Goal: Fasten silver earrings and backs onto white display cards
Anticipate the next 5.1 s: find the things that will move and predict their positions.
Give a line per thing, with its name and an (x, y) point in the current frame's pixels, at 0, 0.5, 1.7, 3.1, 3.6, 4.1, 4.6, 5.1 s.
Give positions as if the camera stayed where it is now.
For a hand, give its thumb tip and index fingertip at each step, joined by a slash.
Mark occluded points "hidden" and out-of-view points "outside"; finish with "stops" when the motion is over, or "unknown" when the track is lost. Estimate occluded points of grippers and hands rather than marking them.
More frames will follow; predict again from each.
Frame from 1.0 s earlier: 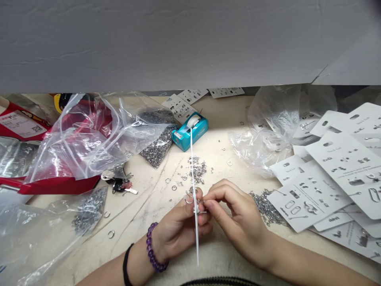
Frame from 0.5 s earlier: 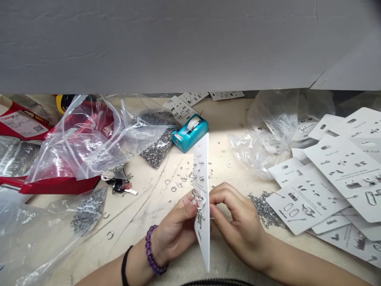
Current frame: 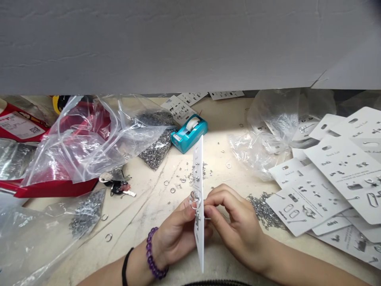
white display card with silver earrings: (199, 203) (200, 200) (200, 202) (227, 240) (193, 240) (198, 240) (202, 240) (202, 238)
left hand: (202, 208)/(200, 207) (202, 206)/(204, 192) (208, 213)/(203, 206) (202, 195)/(212, 195) (206, 208)/(205, 207) unknown
right hand: (209, 209)/(203, 211) (206, 206)/(202, 208) (208, 207)/(205, 213) (219, 211)/(216, 215) (217, 200)/(213, 214) (210, 200)/(204, 203) stops

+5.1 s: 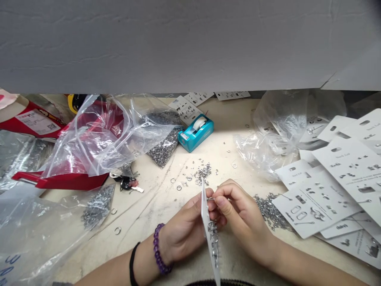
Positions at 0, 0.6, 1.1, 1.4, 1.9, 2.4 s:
white display card with silver earrings: (210, 233) (211, 233) (211, 232) (213, 227) (218, 234) (216, 233)
left hand: (210, 197)/(211, 201) (211, 198)/(208, 201) (214, 203)/(209, 207) (217, 204)/(212, 207) (218, 210)/(210, 212) (215, 205)/(211, 210)
right hand: (215, 197)/(212, 203) (216, 200)/(212, 204) (218, 206)/(213, 209) stops

